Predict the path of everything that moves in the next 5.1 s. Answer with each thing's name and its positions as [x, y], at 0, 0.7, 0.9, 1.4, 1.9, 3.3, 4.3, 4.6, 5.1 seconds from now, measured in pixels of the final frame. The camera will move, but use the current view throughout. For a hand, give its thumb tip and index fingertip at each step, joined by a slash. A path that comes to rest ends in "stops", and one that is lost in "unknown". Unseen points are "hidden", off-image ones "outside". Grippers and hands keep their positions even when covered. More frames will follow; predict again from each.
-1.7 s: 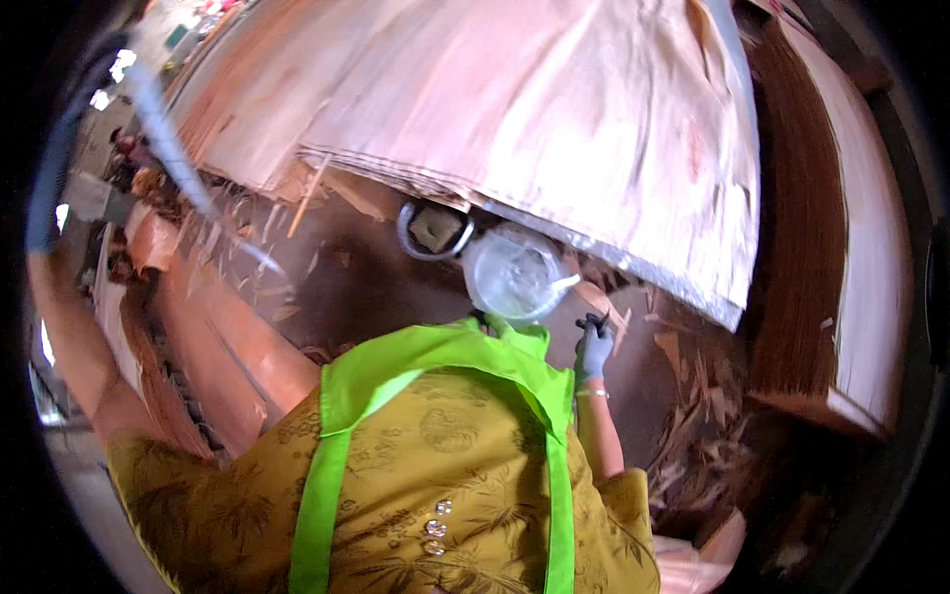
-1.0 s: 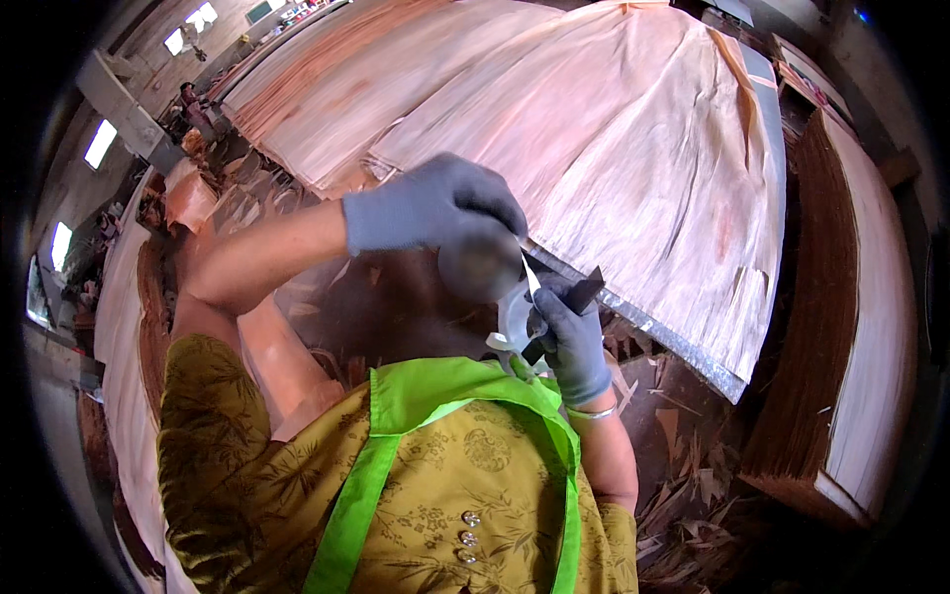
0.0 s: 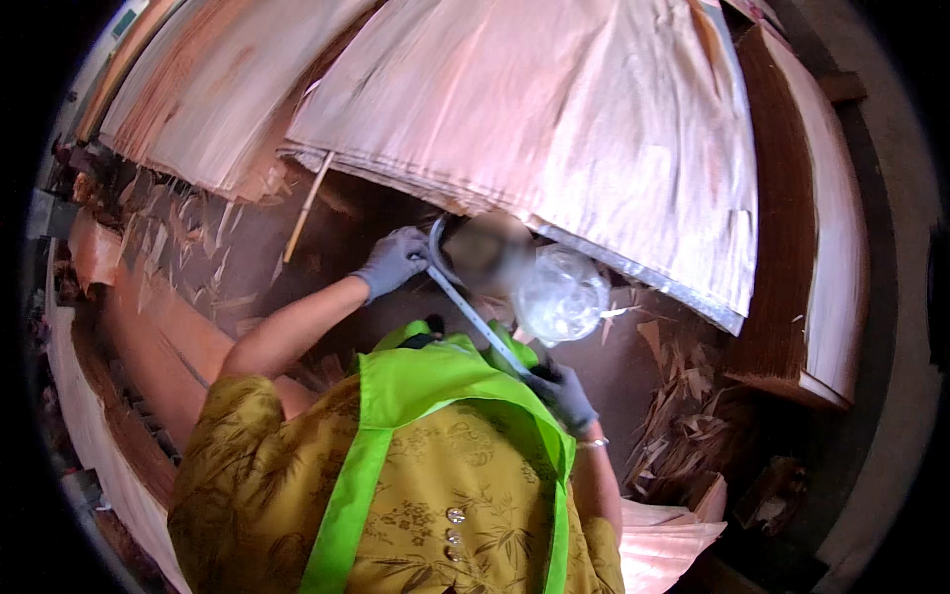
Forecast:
long white paper tape strip: [472, 315] [476, 261] [489, 280] [343, 230] [174, 388] [721, 444] [803, 322] [796, 292] [773, 253]
small dark knife: [542, 371] [505, 300] [487, 278] [490, 270] [483, 267] [773, 489] [834, 317] [817, 284] [793, 240]
large wood veneer sheet: [557, 97] [557, 97] [557, 97] [557, 97] [557, 97] [557, 97] [614, 121] [631, 120] [655, 126]
left hand: [423, 263]/[424, 257] [461, 247]/[451, 240] [460, 247]/[452, 241] [248, 226]/[246, 216] [111, 302]/[110, 307] [714, 285]/[715, 253] [739, 241]/[735, 213] [743, 255]/[740, 231] [745, 232]/[742, 222]
right hand: [528, 378]/[524, 377] [499, 287]/[490, 285] [481, 267]/[480, 264] [480, 264]/[480, 260] [471, 259]/[471, 261] [777, 474]/[772, 474] [830, 307]/[827, 310] [812, 278]/[809, 276] [787, 244]/[784, 242]

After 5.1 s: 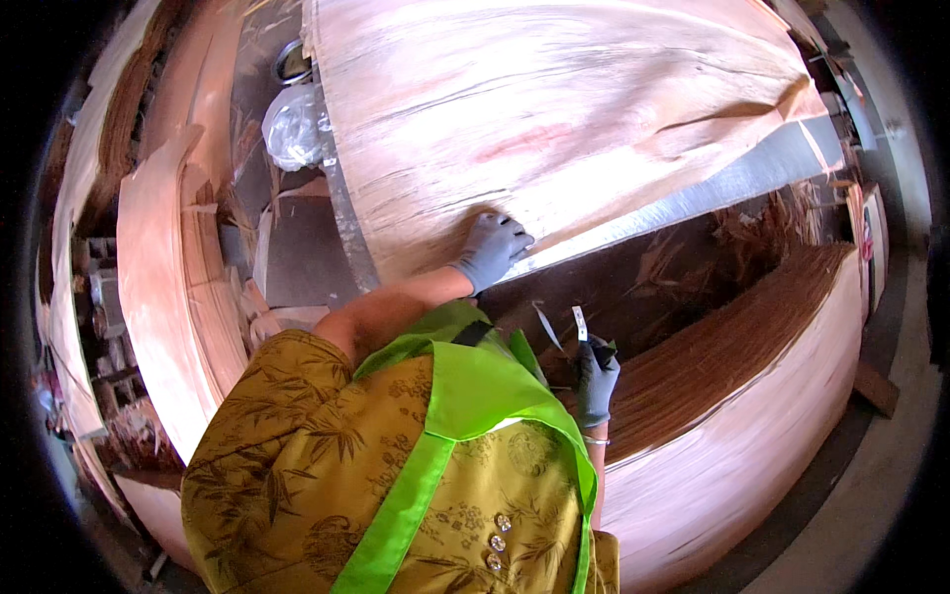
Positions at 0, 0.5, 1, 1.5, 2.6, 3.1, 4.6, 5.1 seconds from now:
long white paper tape strip: [549, 328] [563, 284] [603, 282] [655, 303] [551, 271] [544, 272] [555, 273] [528, 276]
small dark knife: [603, 352] [618, 286] [658, 270] [700, 295] [569, 225] [563, 236] [571, 250] [526, 239]
large wood veneer sheet: [542, 89] [548, 88] [590, 88] [593, 79] [565, 103] [565, 103] [542, 65] [542, 66]
left hand: [523, 253]/[531, 239] [534, 263]/[545, 247] [593, 221]/[603, 200] [622, 217]/[623, 210] [513, 264]/[507, 243] [527, 264]/[521, 235] [539, 237]/[538, 219] [421, 227]/[406, 199]
right hand: [587, 345]/[584, 338] [601, 286]/[597, 280] [643, 273]/[639, 269] [686, 289]/[682, 293] [553, 237]/[553, 244] [548, 253]/[545, 250] [563, 261]/[559, 261] [512, 251]/[515, 255]

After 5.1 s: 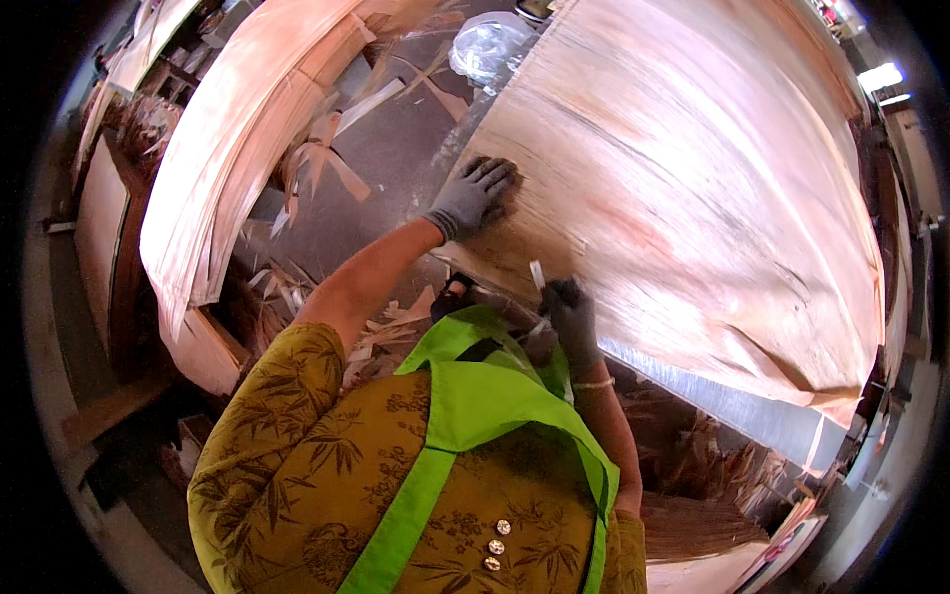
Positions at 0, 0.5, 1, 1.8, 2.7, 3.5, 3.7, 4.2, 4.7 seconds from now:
long white paper tape strip: [537, 319] [521, 279] [490, 246] hidden [540, 225] [537, 219] [536, 220] [539, 223] [518, 231]
small dark knife: [564, 293] [555, 217] [506, 256] [563, 297] [601, 142] [601, 142] [605, 143] [603, 144] [592, 165]
left hand: [502, 204]/[514, 175] [509, 220]/[531, 208] [506, 218]/[525, 210] [554, 254]/[576, 256] [527, 107]/[536, 80] [523, 87]/[515, 62] [519, 83]/[518, 59] [558, 123]/[579, 118] [559, 129]/[578, 127]
right hand: [547, 290]/[545, 295] [535, 207]/[533, 206] [494, 253]/[506, 240] [541, 289]/[542, 283] [584, 133]/[581, 140] [586, 131]/[582, 138] [589, 133]/[584, 139] [585, 136]/[582, 142] [579, 154]/[572, 161]

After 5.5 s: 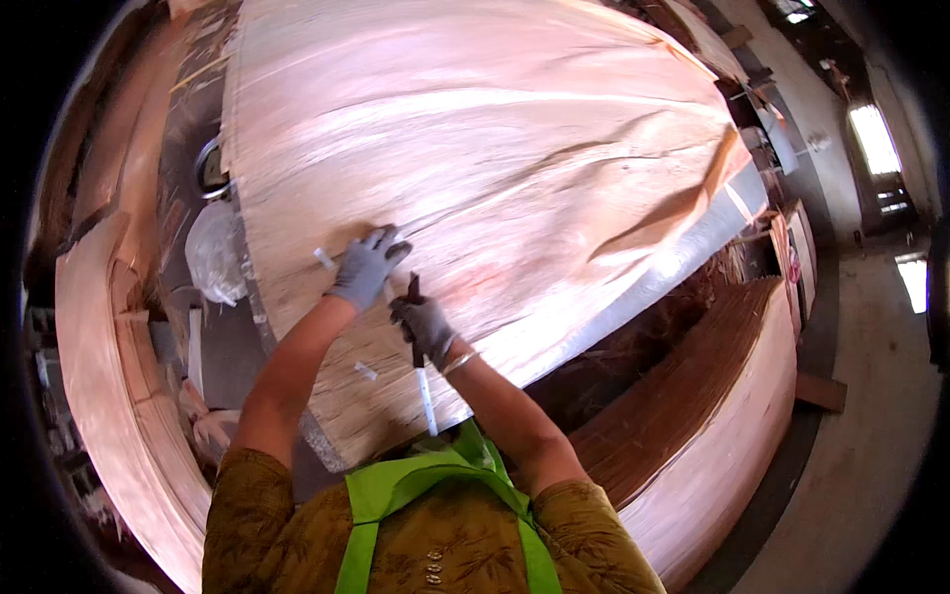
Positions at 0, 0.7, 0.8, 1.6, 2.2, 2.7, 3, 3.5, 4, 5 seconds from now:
long white paper tape strip: [425, 394] [612, 400] [621, 401] [705, 401] [727, 361] [753, 306] [746, 292] [760, 289] [759, 262] [759, 260]
small dark knife: [414, 297] [685, 407] [688, 410] [724, 409] [735, 363] [758, 310] [755, 300] [774, 293] [772, 265] [769, 266]
large wood veneer sheet: [475, 186] [475, 186] [475, 186] [593, 137] [604, 123] [662, 143] [681, 147] [700, 151] [700, 151] [712, 147]
short pointed veneer strip: [738, 202] [738, 202] [738, 202] [738, 202] [738, 202] [738, 202] [738, 202] [735, 217] [749, 189] [690, 119]
left hand: [388, 261]/[407, 247] [450, 268]/[462, 242] [486, 277]/[499, 251] [696, 228]/[705, 200] [697, 185]/[696, 182] [715, 227]/[715, 223] [732, 229]/[735, 221] [727, 200]/[727, 194] [746, 183]/[745, 182] [740, 174]/[738, 173]
right hand: [398, 297]/[396, 306] [677, 401]/[673, 404] [682, 403]/[678, 405] [720, 403]/[718, 404] [736, 362]/[736, 360] [761, 305]/[759, 306] [755, 295]/[754, 295] [772, 289]/[771, 290] [772, 262]/[769, 261] [770, 264]/[767, 261]

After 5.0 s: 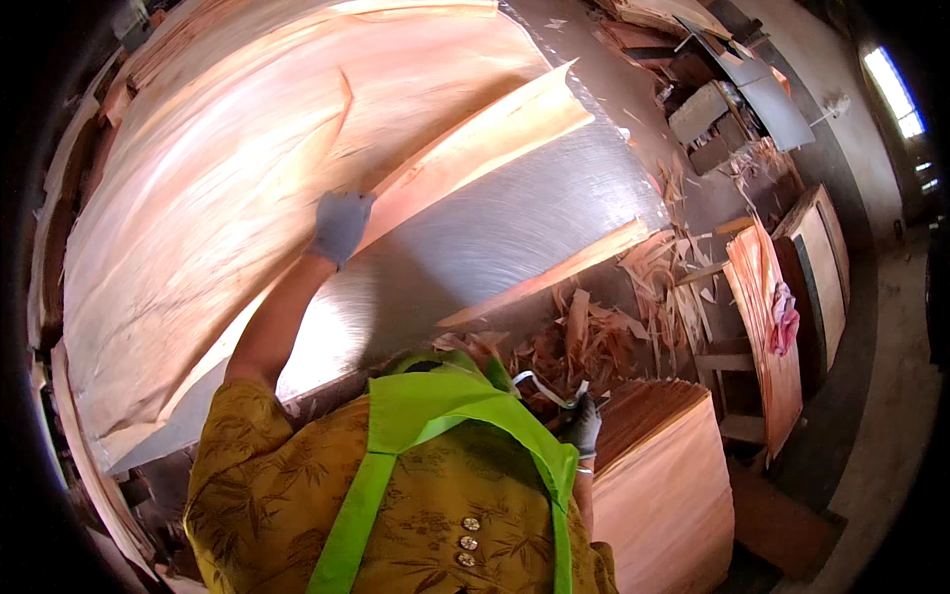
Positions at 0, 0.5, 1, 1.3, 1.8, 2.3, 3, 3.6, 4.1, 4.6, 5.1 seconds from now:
long white paper tape strip: [542, 389] [557, 362] [619, 385] [630, 318] [627, 237] [610, 238] [615, 244] [628, 231] [634, 218] [673, 236] hidden
small dark knife: [582, 404] [598, 377] [675, 382] [670, 294] [619, 195] [590, 181] [598, 206] [628, 181] [652, 195] [707, 222] hidden
large wood veneer sheet: [289, 186] [361, 194] [371, 206] [372, 202] [352, 207] stops
left hand: [364, 206]/[367, 204] [414, 298]/[421, 288] [438, 318]/[446, 303] [508, 271]/[512, 239] [558, 195]/[552, 176] [566, 186]/[575, 173] [575, 192]/[576, 184] [606, 180]/[602, 177] [598, 179]/[597, 173] [534, 302]/[540, 280] [518, 340]/[511, 322]
right hand: [586, 396]/[580, 389] [606, 368]/[601, 369] [676, 371]/[672, 373] [655, 289]/[655, 287] [608, 197]/[607, 204] [578, 187]/[581, 194] [591, 204]/[588, 214] [614, 181]/[612, 185] [644, 195]/[637, 193] [703, 218]/[700, 224] [656, 219]/[657, 219]

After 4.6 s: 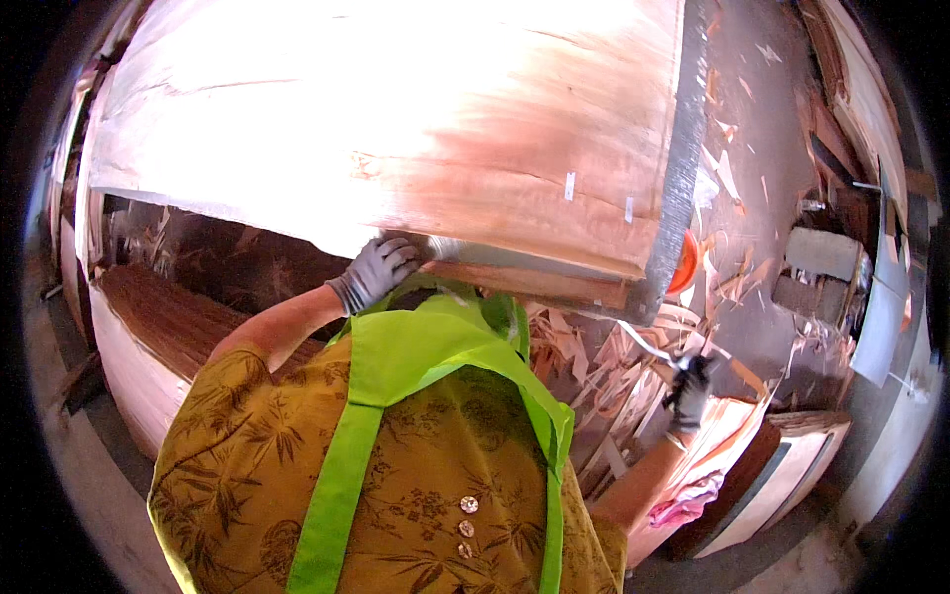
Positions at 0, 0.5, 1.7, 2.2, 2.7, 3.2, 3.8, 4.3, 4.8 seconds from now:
small dark knife: [693, 371] hidden hidden [326, 162] [437, 200] [463, 153] [362, 148] [356, 140] [450, 196]
short pointed veneer strip: outside outside outside [255, 73] [314, 182] [370, 167] [360, 171] [349, 171] [370, 174]
left hand: [401, 275]/[421, 260] [363, 294]/[374, 274] outside [219, 76]/[232, 71] [266, 181]/[273, 179] [313, 189]/[302, 159] [319, 169]/[316, 151] stops
right hand: [693, 364]/[686, 365] [656, 309]/[661, 308] [507, 350]/[518, 346] [310, 185]/[320, 146] [412, 217]/[420, 210] [442, 168]/[455, 154] [368, 157]/[378, 152] [362, 144]/[376, 137] [453, 205]/[454, 185]

